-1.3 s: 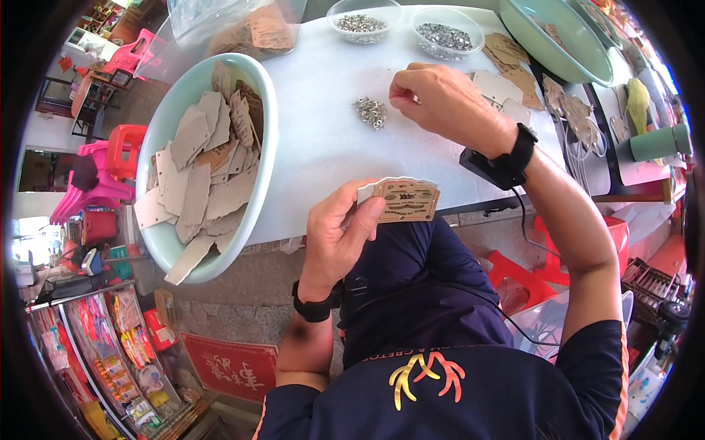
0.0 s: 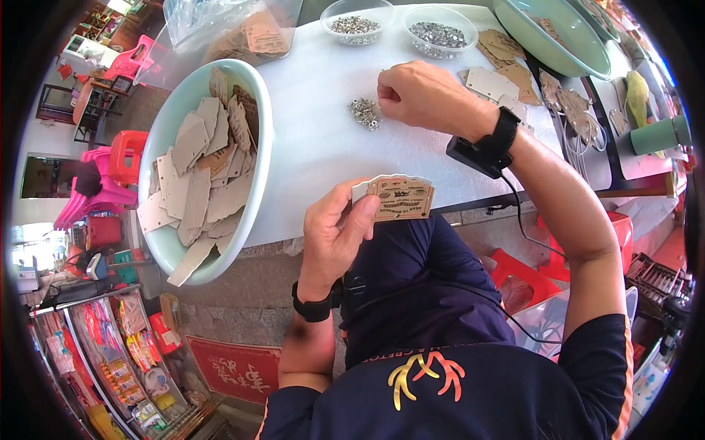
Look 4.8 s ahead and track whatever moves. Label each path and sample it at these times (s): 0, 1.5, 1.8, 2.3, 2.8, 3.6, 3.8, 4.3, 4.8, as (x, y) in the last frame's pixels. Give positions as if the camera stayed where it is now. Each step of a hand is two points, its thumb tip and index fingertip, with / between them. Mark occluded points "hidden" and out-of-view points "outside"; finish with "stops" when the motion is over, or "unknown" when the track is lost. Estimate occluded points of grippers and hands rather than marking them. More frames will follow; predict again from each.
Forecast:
brown printed cardboard tag with grey backing: (395, 198) (397, 192) (429, 209) (439, 209) (429, 196) (413, 178) (416, 182) (419, 184) (416, 188)
left hand: (371, 199)/(376, 183) (374, 183)/(382, 181) (407, 195)/(407, 196) (419, 196)/(419, 193) (411, 186)/(411, 184) (399, 170)/(396, 157) (399, 168)/(397, 154) (389, 163)/(391, 153) (389, 178)/(387, 165)
right hand: (388, 99)/(396, 96) (397, 131)/(398, 127) (414, 179)/(414, 178) (432, 181)/(431, 185) (430, 185)/(423, 172) (416, 166)/(410, 156) (416, 161)/(414, 144) (442, 181)/(432, 167) (441, 184)/(435, 176)

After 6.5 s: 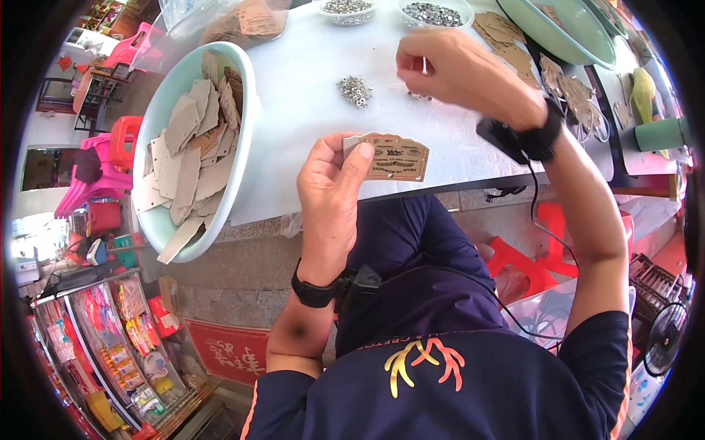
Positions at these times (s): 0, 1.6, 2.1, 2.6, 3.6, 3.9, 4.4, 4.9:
brown printed cardboard tag with grey backing: (389, 157) (404, 158) (409, 167) (412, 172) (396, 153) (395, 154) (395, 150) (398, 156)
small silver rivet: hidden hidden (394, 143) (393, 140) (389, 134) (386, 131) (380, 125) (390, 137)
left hand: (366, 145)/(364, 136) (393, 153)/(392, 140) (393, 154)/(389, 141) (398, 161)/(389, 148) (386, 144)/(379, 136) (383, 148)/(379, 134) (378, 136)/(375, 126) (383, 147)/(379, 133)
right hand: (412, 74)/(420, 70) (411, 152)/(408, 130) (411, 152)/(411, 136) (413, 156)/(416, 143) (400, 138)/(398, 133) (398, 143)/(397, 133) (397, 128)/(398, 128) (405, 141)/(400, 139)

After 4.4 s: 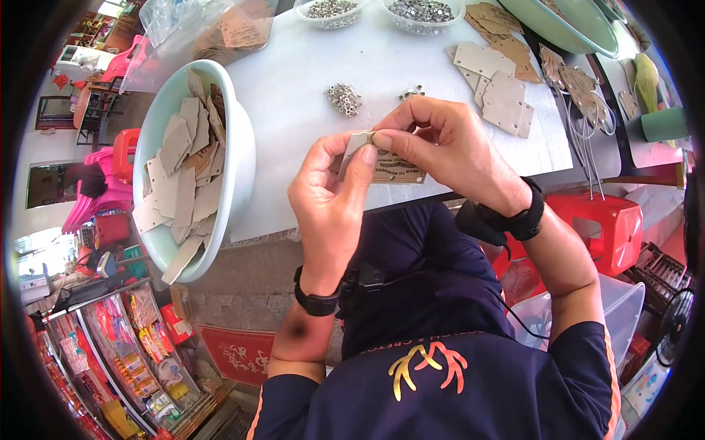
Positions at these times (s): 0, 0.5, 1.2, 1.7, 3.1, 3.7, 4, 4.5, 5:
brown printed cardboard tag with grey backing: (386, 161) (389, 168) (391, 174) (397, 176) (396, 179) (393, 187) (394, 191) stops
small silver rivet: (369, 135) (379, 148) (384, 153) (380, 154) (380, 157) (379, 167) (377, 174) hidden hidden
left hand: (367, 147)/(363, 137) (372, 159)/(368, 144) (378, 167)/(373, 150) (381, 166)/(379, 150) (382, 165)/(383, 164) (385, 174)/(378, 179) (386, 178)/(380, 178) (383, 181)/(381, 182) (382, 181)/(378, 189)
right hand: (387, 137)/(388, 136) (395, 152)/(391, 149) (399, 154)/(395, 142) (397, 154)/(395, 146) (396, 157)/(389, 154) (394, 163)/(387, 156) (395, 167)/(389, 161) (392, 169)/(387, 163) (394, 173)/(386, 161)

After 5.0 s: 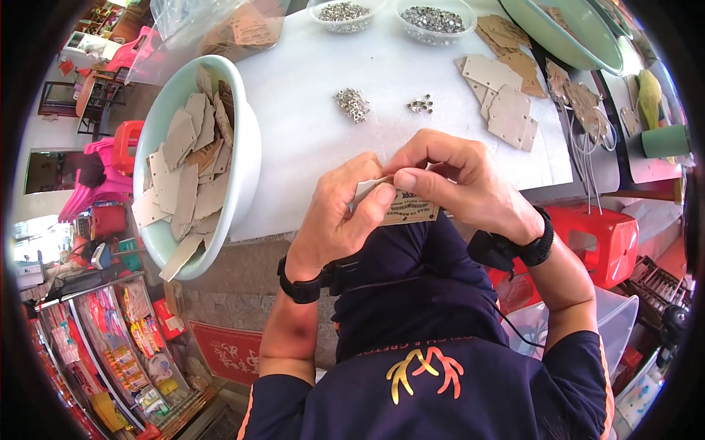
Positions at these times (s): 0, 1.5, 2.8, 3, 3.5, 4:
brown printed cardboard tag with grey backing: (400, 201) (398, 205) (394, 148) (393, 150) (388, 154) (360, 168)
small silver rivet: hidden hidden (368, 126) (369, 126) (367, 128) (343, 133)
left hand: (388, 189)/(383, 196) (395, 210)/(400, 199) (343, 152)/(380, 129) (347, 149)/(386, 128) (366, 167)/(376, 134) (356, 170)/(362, 131)
right hand: (401, 182)/(393, 169) (402, 230)/(391, 186) (436, 149)/(430, 130) (434, 154)/(433, 128) (425, 163)/(426, 135) (401, 178)/(390, 170)

